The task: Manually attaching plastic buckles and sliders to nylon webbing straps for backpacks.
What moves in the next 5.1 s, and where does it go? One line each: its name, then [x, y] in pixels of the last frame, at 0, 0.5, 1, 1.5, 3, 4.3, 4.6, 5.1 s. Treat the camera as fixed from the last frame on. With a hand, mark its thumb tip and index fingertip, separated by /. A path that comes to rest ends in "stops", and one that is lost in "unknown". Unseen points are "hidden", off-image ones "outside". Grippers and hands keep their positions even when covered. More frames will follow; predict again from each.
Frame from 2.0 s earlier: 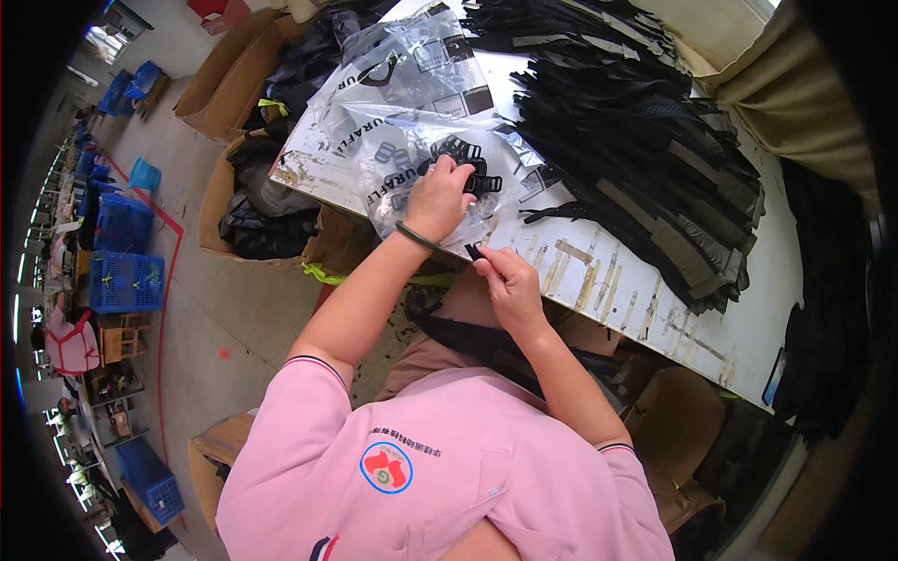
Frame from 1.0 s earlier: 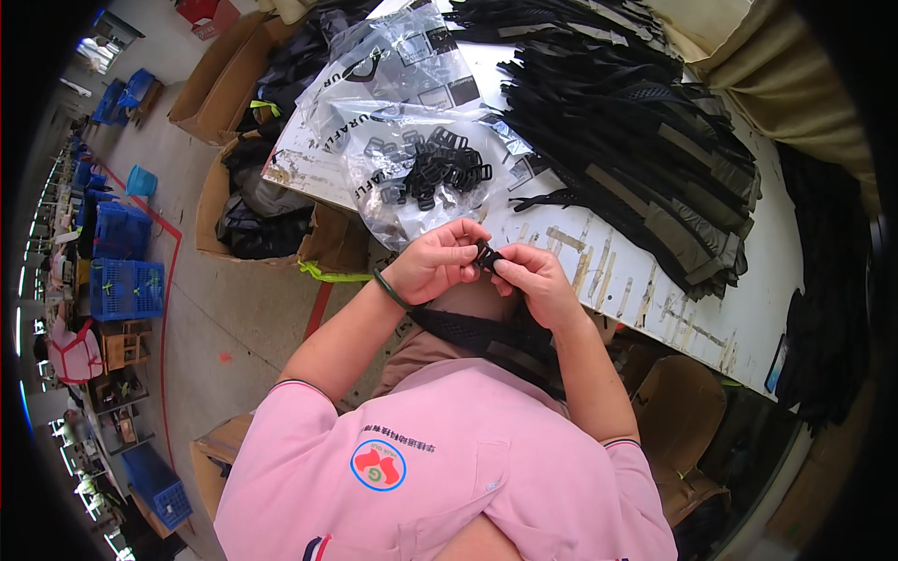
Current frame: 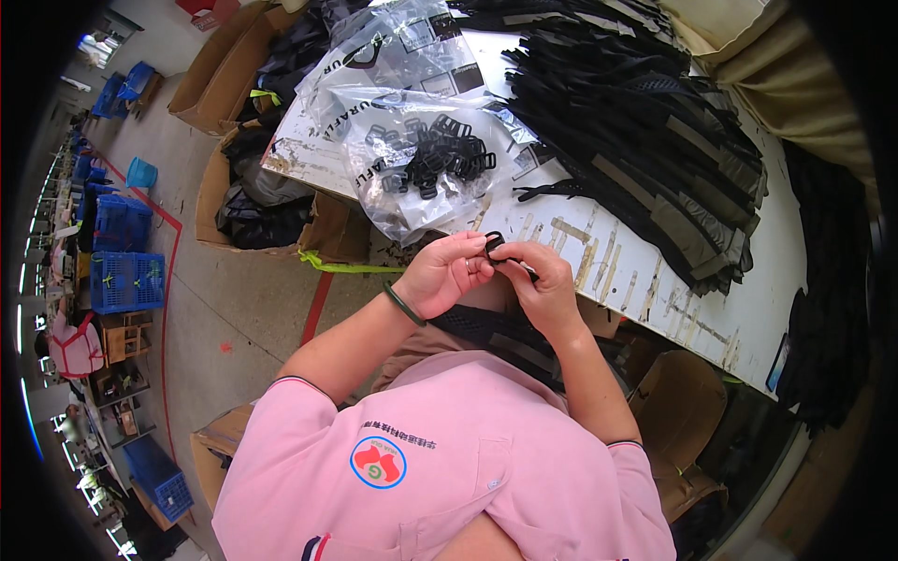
black mesh shoulder strap: [528, 337] [528, 339] [526, 340] [532, 331] [510, 328] hidden hidden hidden
black plastic buckle: [494, 247] [500, 262] [500, 271] [439, 292] hidden hidden hidden hidden
black plastic buckle: hidden hidden hidden hidden [462, 166] [499, 254] [497, 254] [503, 265]
left hand: [483, 242]/[490, 238] [497, 253]/[491, 251] [500, 287]/[501, 270] [449, 312]/[450, 288] [465, 184]/[462, 162] [492, 239]/[492, 245] [491, 241]/[491, 249] [497, 247]/[495, 257]
right hand: [505, 265]/[499, 255] [503, 276]/[516, 260] [518, 260]/[522, 257] [579, 214]/[587, 210] [511, 230]/[500, 232] [509, 268]/[502, 267] [510, 265]/[511, 260] [509, 273]/[510, 264]

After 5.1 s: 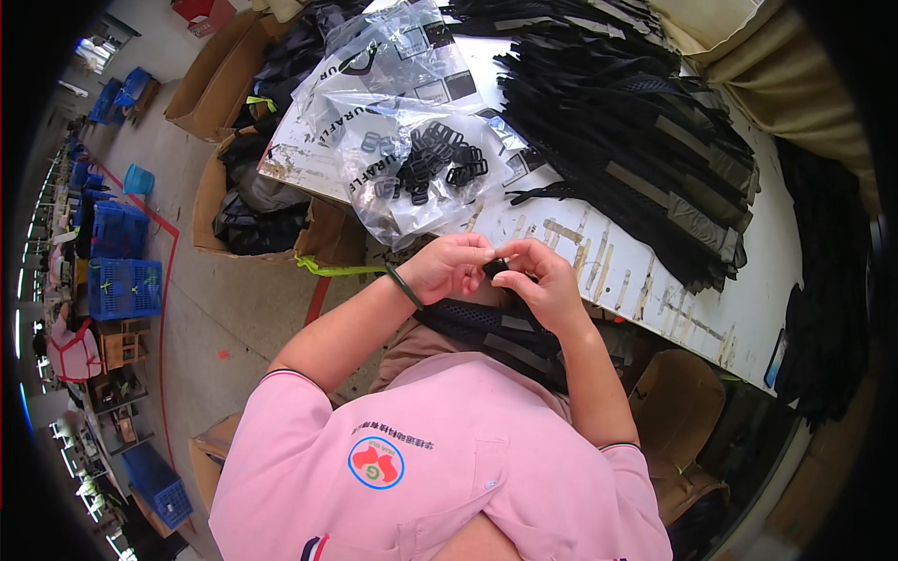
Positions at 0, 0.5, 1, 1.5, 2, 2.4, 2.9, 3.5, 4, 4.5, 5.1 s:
black mesh shoulder strap: [533, 344] [529, 344] [525, 343] [526, 346] [528, 343] [516, 330] [526, 343] hidden hidden hidden hidden
black plastic buckle: [495, 266] [496, 262] [502, 273] [484, 285] [480, 292] [398, 300] hidden hidden hidden hidden hidden
black mesh shoulder strap: hidden hidden hidden hidden hidden [632, 182] [612, 257] [539, 327] [536, 330] [540, 333] [534, 339]
black plastic buckle: hidden hidden hidden hidden hidden hidden hidden hidden [455, 170] [477, 236] [484, 252]
left hand: [489, 249]/[487, 259] [499, 250]/[490, 249] [500, 292]/[504, 273] [485, 304]/[491, 290] [477, 305]/[480, 296] [404, 302]/[396, 298] [524, 232]/[558, 250] [471, 259]/[465, 253] [455, 188]/[458, 171] [466, 220]/[472, 224] [478, 238]/[482, 245]
right hand: [501, 274]/[502, 266] [501, 277]/[509, 265] [514, 262]/[507, 263] [495, 274]/[497, 274] [487, 278]/[495, 279] [625, 179]/[630, 166] [630, 251]/[640, 244] [506, 286]/[514, 262] [479, 251]/[472, 243] [498, 250]/[488, 247] [493, 268]/[491, 261]

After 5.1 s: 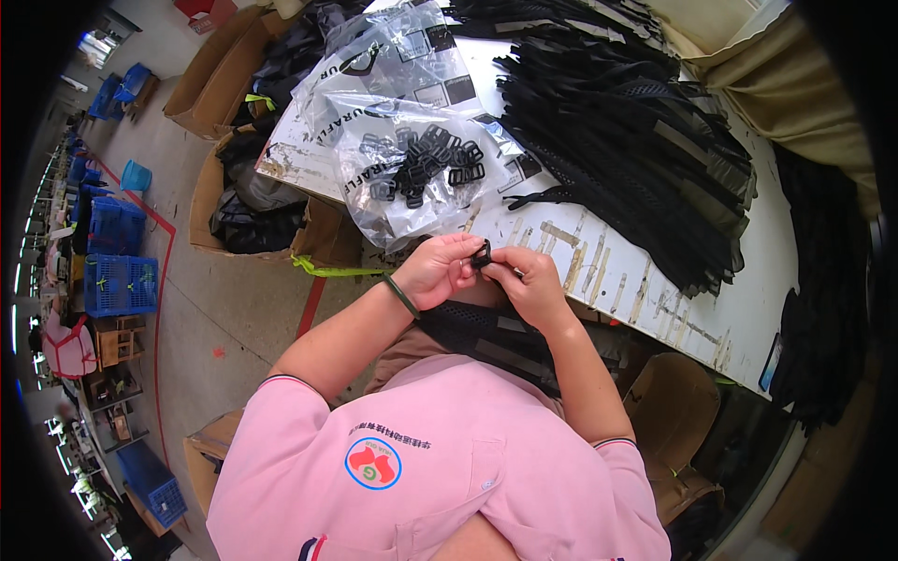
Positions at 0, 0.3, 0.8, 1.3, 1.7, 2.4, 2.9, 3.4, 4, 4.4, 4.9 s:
black mesh shoulder strap: [530, 341] [530, 342] [523, 344] [520, 341] [520, 338] [516, 341] [512, 339] [514, 343] [509, 337] [519, 340] [519, 340]
black plastic buckle: [481, 254] [485, 258] [486, 265] [489, 259] [509, 263] [506, 267] [503, 267] [499, 286] [411, 290] hidden hidden
bunch of black mesh straps: hidden hidden hidden hidden hidden hidden hidden hidden [648, 188] [648, 188] [669, 208]
left hand: [476, 240]/[480, 247] [480, 241]/[484, 249] [483, 243]/[482, 251] [488, 245]/[481, 246] [503, 253]/[492, 250] [494, 314]/[495, 281] [490, 292]/[494, 272] [484, 290]/[494, 287] [419, 307]/[409, 288] [389, 289]/[380, 262] [556, 309]/[582, 292]
right hand: [490, 270]/[488, 263] [491, 272]/[491, 262] [495, 279]/[494, 261] [492, 278]/[497, 270] [501, 278]/[510, 286] [497, 287]/[503, 293] [501, 279]/[509, 283] [511, 273]/[503, 272] [586, 239]/[609, 192] [649, 240]/[658, 191] [699, 242]/[681, 216]

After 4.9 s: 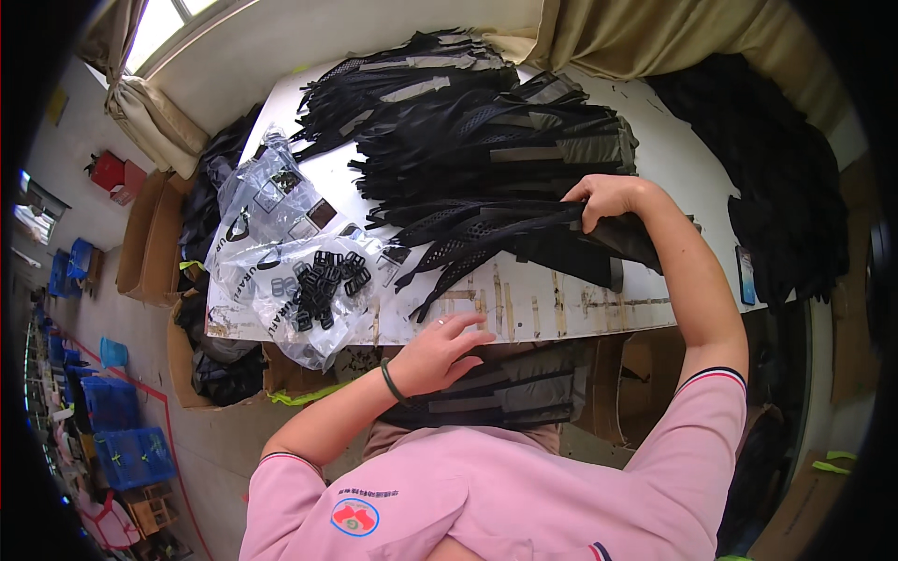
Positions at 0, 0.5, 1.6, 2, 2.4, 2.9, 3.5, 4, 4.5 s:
bunch of black mesh straps: [540, 220] [525, 239] [511, 245] stops
black mesh shoulder strap: hidden hidden [491, 307] [462, 382] [465, 405] [475, 391] [474, 397] [473, 401] [470, 404]
black plastic buckle: hidden hidden hidden hidden hidden [356, 274] [393, 345] [395, 345] [398, 351]
left hand: [476, 362]/[489, 339] [506, 276]/[516, 229] [413, 251]/[428, 248] [385, 345]/[382, 339] [369, 341]/[367, 345] [363, 286]/[358, 277] [382, 336]/[389, 339] [385, 337]/[391, 340] [388, 340]/[394, 347]
right hand: [592, 230]/[566, 215] [571, 249]/[562, 222] [562, 358]/[548, 353] [456, 381]/[452, 360] [387, 361]/[383, 348] [394, 335]/[389, 332] [406, 351]/[399, 350] [406, 357]/[405, 353] [409, 359]/[407, 350]

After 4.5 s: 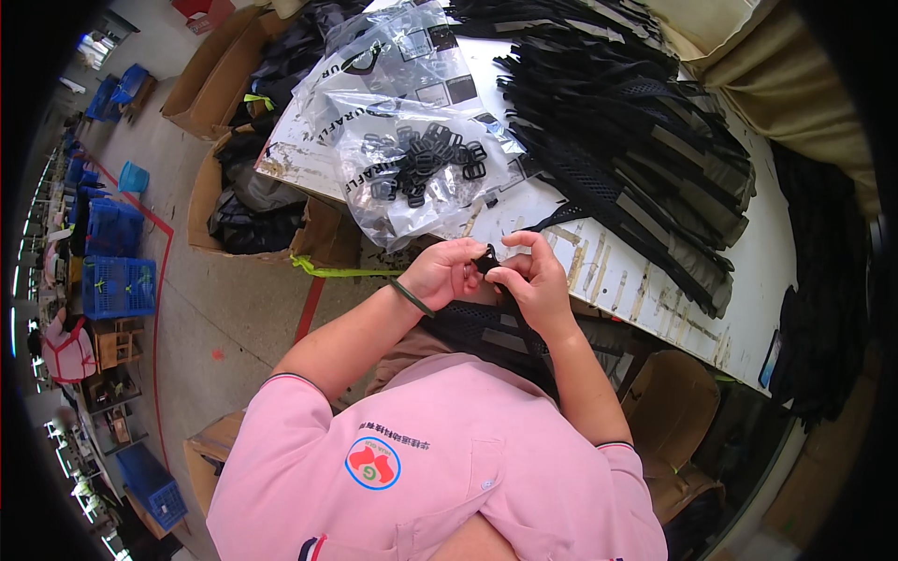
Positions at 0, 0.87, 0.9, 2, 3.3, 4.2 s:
black plastic buckle: [487, 261] [504, 270] [505, 270] hidden hidden hidden
black mesh shoulder strap: hidden hidden hidden [619, 244] [514, 341] [528, 334]
left hand: [479, 245]/[481, 255] [499, 264]/[495, 260] [499, 267]/[495, 261] [530, 240]/[538, 247] [460, 194]/[455, 195] [477, 181]/[478, 173]
right hand: [496, 274]/[499, 263] [502, 279]/[517, 266] [503, 277]/[518, 266] [620, 263]/[622, 254] [477, 254]/[478, 246] [493, 240]/[489, 238]

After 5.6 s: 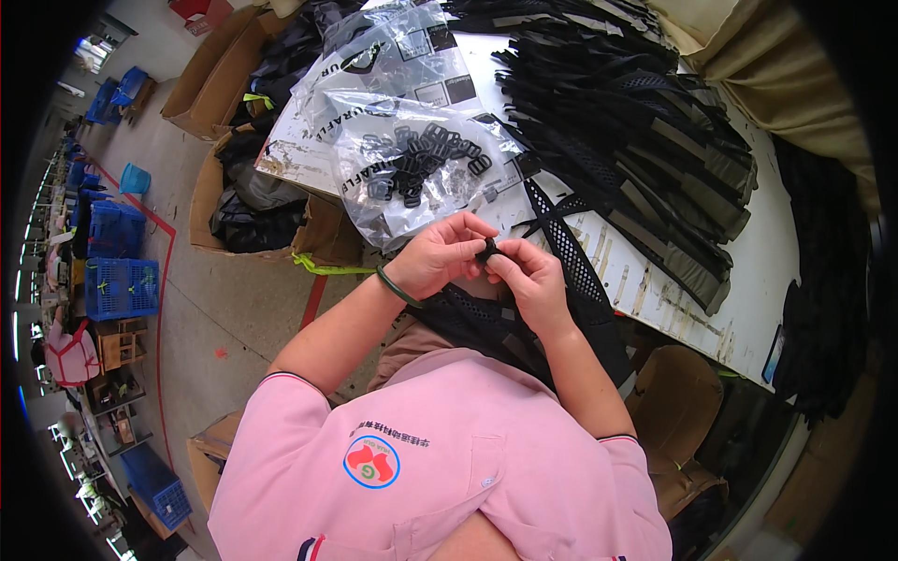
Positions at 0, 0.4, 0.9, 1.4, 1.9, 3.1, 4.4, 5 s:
black plastic buckle: [487, 251] [488, 242] [494, 259] [506, 262] [498, 279] hidden hidden hidden
black mesh shoulder strap: [586, 288] [586, 288] [586, 288] [586, 288] [586, 288] [526, 339] [535, 335] [526, 326]
black plastic buckle: hidden hidden hidden hidden hidden hidden [475, 166] [422, 224]
left hand: [478, 243]/[491, 232] [480, 242]/[490, 232] [493, 250]/[485, 251] [495, 267]/[492, 259] [491, 296]/[494, 278] [441, 250]/[434, 246] [481, 178]/[482, 160] [419, 218]/[422, 220]
right hand: [496, 259]/[496, 255] [494, 263]/[493, 252] [496, 275]/[508, 263] [497, 277]/[517, 270] [507, 261]/[502, 261] [532, 379]/[527, 343] [459, 266]/[458, 240] [473, 249]/[468, 237]

